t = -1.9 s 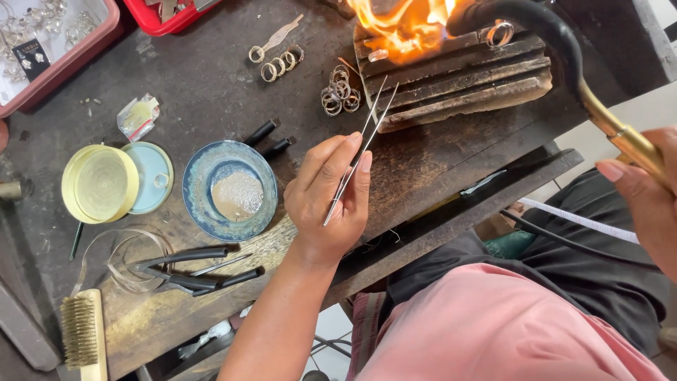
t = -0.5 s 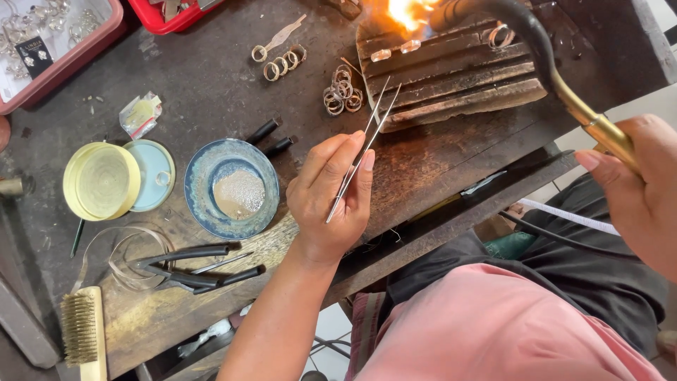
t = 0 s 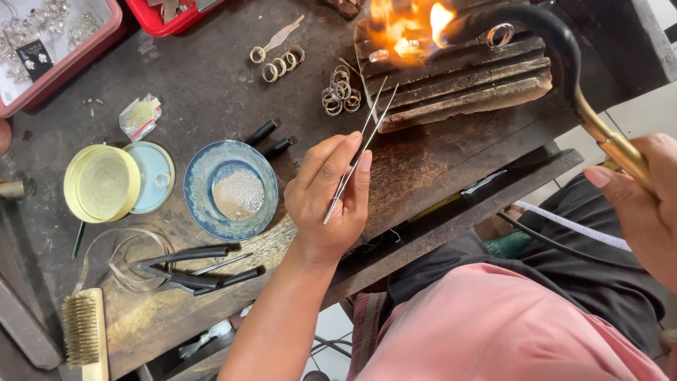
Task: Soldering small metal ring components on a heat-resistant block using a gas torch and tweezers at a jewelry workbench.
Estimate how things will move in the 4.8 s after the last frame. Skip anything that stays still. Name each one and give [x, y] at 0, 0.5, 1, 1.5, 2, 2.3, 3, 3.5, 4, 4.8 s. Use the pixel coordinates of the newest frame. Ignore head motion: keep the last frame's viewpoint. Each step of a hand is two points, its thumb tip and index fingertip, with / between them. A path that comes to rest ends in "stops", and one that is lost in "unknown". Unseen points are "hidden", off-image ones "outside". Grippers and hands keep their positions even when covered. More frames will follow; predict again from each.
gas torch with brass handle and curved black neck: [574, 93] [561, 103] [525, 107] [557, 74] [585, 91] [586, 91] [562, 104] [533, 104] [542, 83] [585, 92]
long steel tweezers: [360, 153] [358, 154] [359, 153] [359, 153] [360, 154] [359, 153] [357, 154] [359, 156] [359, 155] [343, 141]
left hand: [364, 155]/[357, 140] [364, 156]/[357, 140] [364, 156]/[358, 141] [365, 155]/[358, 140] [365, 156]/[359, 141] [364, 158]/[358, 141] [363, 159]/[352, 147] [363, 158]/[358, 149] [361, 164]/[360, 145] [340, 153]/[341, 136]
right hand: [593, 168]/[617, 170] [588, 174]/[618, 189] [567, 169]/[592, 168] [580, 148]/[614, 162] [592, 169]/[617, 175] [592, 169]/[617, 171] [581, 175]/[615, 193] [566, 172]/[593, 176] [567, 147]/[595, 158] [603, 152]/[617, 157]

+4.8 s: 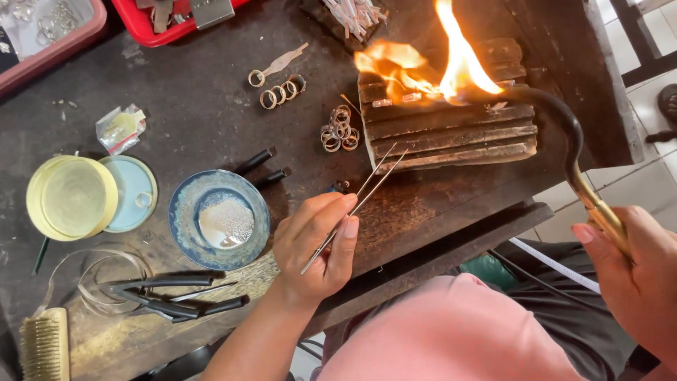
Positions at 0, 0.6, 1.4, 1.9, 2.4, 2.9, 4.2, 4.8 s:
gas torch with brass handle and curved black neck: [572, 169] [554, 171] [526, 168] [534, 140] [587, 174] [571, 175] [567, 180] [583, 176]
right hand: [582, 229]/[593, 233] [571, 231]/[584, 231] [560, 232]/[574, 229] [560, 209]/[581, 214] [589, 235]/[599, 238] [582, 236]/[595, 227] [578, 237]/[589, 237] [586, 233]/[601, 233]

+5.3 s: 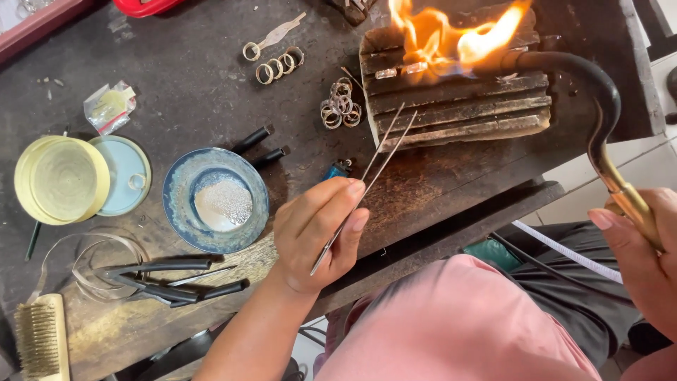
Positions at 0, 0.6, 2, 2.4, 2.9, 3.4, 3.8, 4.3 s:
gas torch with brass handle and curved black neck: [598, 155] [572, 154] [592, 145] [582, 159] [543, 156] [527, 141] [564, 122] [592, 143]
right hand: [599, 216]/[613, 211] [580, 219]/[592, 215] [590, 211]/[601, 214] [596, 221]/[612, 213] [588, 218]/[605, 208] [577, 200]/[596, 201] [590, 192]/[596, 177] [597, 208]/[609, 211]

